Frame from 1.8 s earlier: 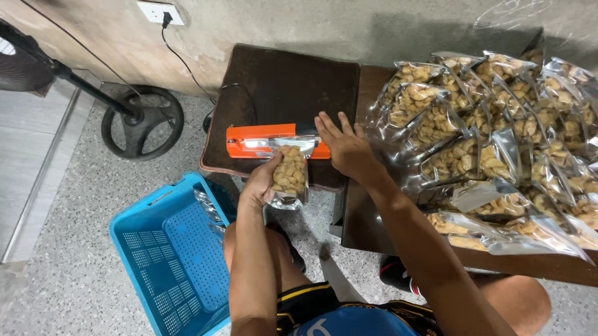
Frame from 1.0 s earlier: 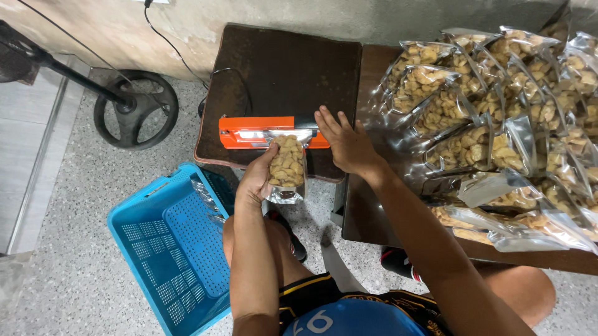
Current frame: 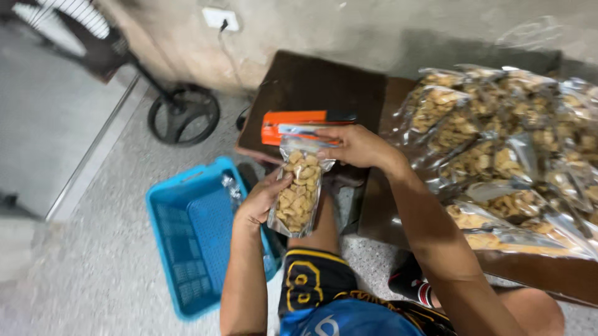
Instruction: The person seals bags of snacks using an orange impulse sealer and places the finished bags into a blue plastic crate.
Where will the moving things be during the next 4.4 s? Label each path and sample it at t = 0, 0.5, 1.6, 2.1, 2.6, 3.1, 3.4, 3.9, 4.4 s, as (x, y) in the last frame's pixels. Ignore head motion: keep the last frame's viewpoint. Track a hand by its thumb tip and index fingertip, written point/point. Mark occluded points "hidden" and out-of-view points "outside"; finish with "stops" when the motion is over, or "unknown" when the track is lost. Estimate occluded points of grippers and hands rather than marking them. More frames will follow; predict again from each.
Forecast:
clear foil snack bag: (299, 189) (227, 235) (250, 233) hidden hidden hidden hidden hidden hidden
clear foil snack bag: (475, 218) (475, 218) (475, 218) (436, 213) (398, 207) (320, 166) (316, 163) stops
left hand: (290, 178)/(298, 164) (218, 230)/(202, 207) (251, 243)/(249, 248) (345, 182)/(340, 184) (397, 214)/(403, 177) (320, 145)/(328, 148) (315, 141)/(323, 144) stops
right hand: (319, 155)/(315, 132) (220, 228)/(222, 225) (252, 247)/(253, 247) (421, 216)/(432, 200) (429, 181)/(441, 190) (358, 128)/(354, 101) (360, 130)/(352, 110) (364, 139)/(353, 113) (360, 138)/(351, 112)

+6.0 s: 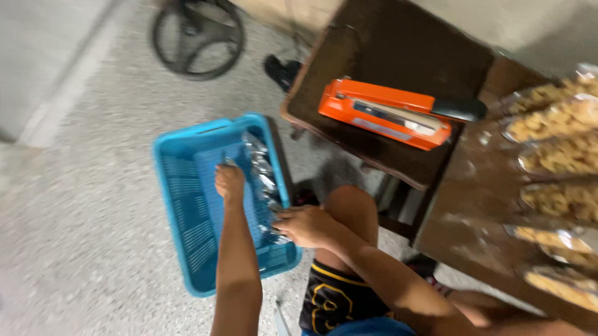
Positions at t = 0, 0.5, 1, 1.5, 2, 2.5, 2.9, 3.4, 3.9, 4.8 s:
orange impulse sealer: (388, 114) (388, 114) (388, 114) (388, 114) (392, 124) (398, 124) (395, 125) (395, 125) (402, 126) (406, 118)
clear foil snack bag: (234, 172) (257, 157) (253, 152) stops
clear foil snack bag: (551, 237) (551, 237) (515, 236) (481, 234) (396, 164) (391, 167) (392, 169) (392, 168) (398, 168) (410, 241)
left hand: (236, 164)/(226, 167) (254, 138)/(236, 146) (459, 219)/(458, 208) (536, 274)/(541, 231) (421, 147)/(431, 151) (411, 146)/(423, 149) (411, 148)/(422, 150) (410, 147)/(421, 150) (413, 151)/(425, 156) (426, 260)/(426, 218)
right hand: (287, 234)/(275, 223) (286, 216)/(278, 207) (580, 281)/outside (582, 237)/(572, 233) (459, 142)/(474, 104) (484, 147)/(480, 110) (475, 152)/(470, 116) (477, 152)/(467, 116) (478, 155)/(474, 114) (465, 213)/(453, 198)

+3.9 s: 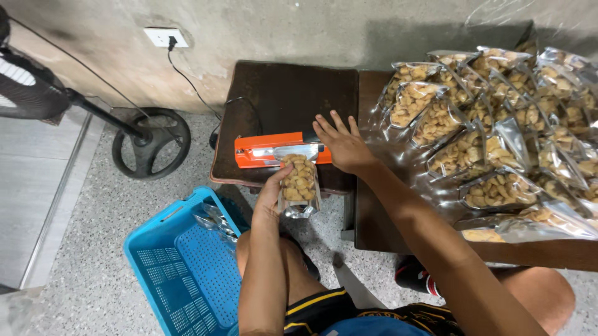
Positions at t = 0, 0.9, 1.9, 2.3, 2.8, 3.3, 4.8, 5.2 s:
clear foil snack bag: (299, 181) (300, 238) (226, 239) (218, 235) (213, 233) (213, 233) hidden hidden
clear foil snack bag: (435, 124) (435, 124) (435, 124) (435, 124) (435, 124) (397, 142) (296, 176) (296, 175)
left hand: (291, 165)/(306, 165) (295, 241)/(293, 210) (223, 225)/(204, 235) (209, 224)/(205, 226) (280, 188)/(284, 181) (364, 172)/(343, 138) (294, 157)/(294, 158) (296, 157)/(292, 159)
right hand: (338, 147)/(316, 122) (313, 195)/(307, 188) (251, 272)/(243, 270) (231, 260)/(223, 250) (385, 130)/(388, 116) (413, 128)/(411, 121) (337, 142)/(321, 117) (335, 141)/(320, 117)

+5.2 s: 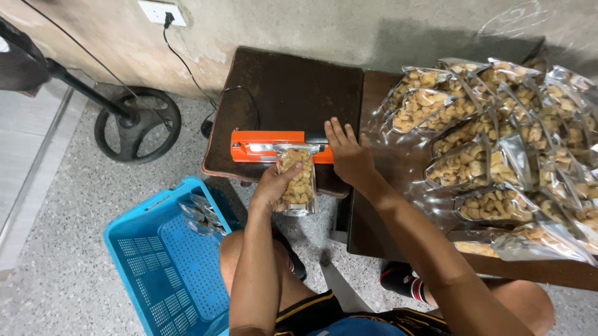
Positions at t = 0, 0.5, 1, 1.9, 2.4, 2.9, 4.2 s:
clear foil snack bag: (296, 179) (299, 193) (293, 217) (274, 228) (281, 230) (220, 252) (209, 233)
left hand: (300, 163)/(295, 163) (301, 184)/(301, 181) (292, 215)/(300, 209) (267, 224)/(276, 220) (282, 228)/(280, 218) (224, 264)/(192, 241) (214, 233)/(199, 240)
right hand: (340, 149)/(328, 123) (349, 153)/(338, 116) (312, 175)/(309, 158) (293, 194)/(272, 179) (295, 192)/(285, 183) (229, 246)/(219, 245) (225, 248)/(216, 241)

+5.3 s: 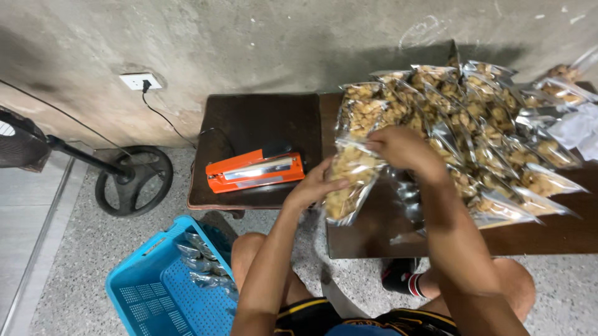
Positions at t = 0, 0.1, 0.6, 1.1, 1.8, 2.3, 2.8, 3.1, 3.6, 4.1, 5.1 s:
clear foil snack bag: (351, 181) (336, 182) (277, 195) (272, 198) (273, 197) (271, 206) (241, 262) (202, 294) (221, 295) (215, 271) (212, 291)
clear foil snack bag: (366, 115) (366, 115) (366, 115) (366, 115) (366, 115) (366, 115) (366, 115) (366, 115) (366, 115) (366, 115) (331, 192)
left hand: (349, 179)/(341, 153) (335, 180)/(334, 167) (267, 177)/(277, 182) (261, 180)/(272, 188) (262, 179)/(272, 190) (260, 198)/(272, 199) (224, 268)/(211, 242) (191, 300)/(172, 282) (204, 290)/(184, 296) (214, 255)/(210, 261) (337, 193)/(334, 176)
right hand: (371, 147)/(372, 148) (352, 147)/(351, 143) (293, 157)/(281, 136) (302, 159)/(288, 142) (305, 166)/(288, 142) (301, 159)/(285, 128) (234, 236)/(229, 234) (192, 294)/(183, 295) (231, 295)/(222, 294) (230, 261)/(212, 253) (335, 153)/(334, 148)

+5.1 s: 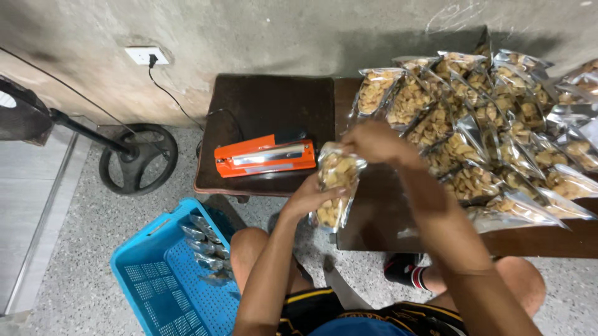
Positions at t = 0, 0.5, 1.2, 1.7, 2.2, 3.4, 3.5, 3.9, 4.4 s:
clear foil snack bag: (336, 187) (279, 188) (271, 187) (270, 185) (270, 206) (210, 291) (215, 287) (210, 280) (252, 292)
left hand: (345, 189)/(342, 171) (271, 171)/(283, 169) (265, 170)/(276, 168) (264, 170)/(276, 169) (265, 194)/(278, 189) (201, 289)/(189, 296) (215, 285)/(206, 289) (216, 277)/(207, 285) (355, 219)/(351, 213)
right hand: (344, 147)/(344, 142) (309, 153)/(295, 132) (318, 160)/(298, 137) (317, 159)/(297, 135) (307, 158)/(295, 128) (225, 296)/(218, 293) (231, 293)/(226, 293) (224, 287)/(212, 279) (384, 229)/(376, 212)

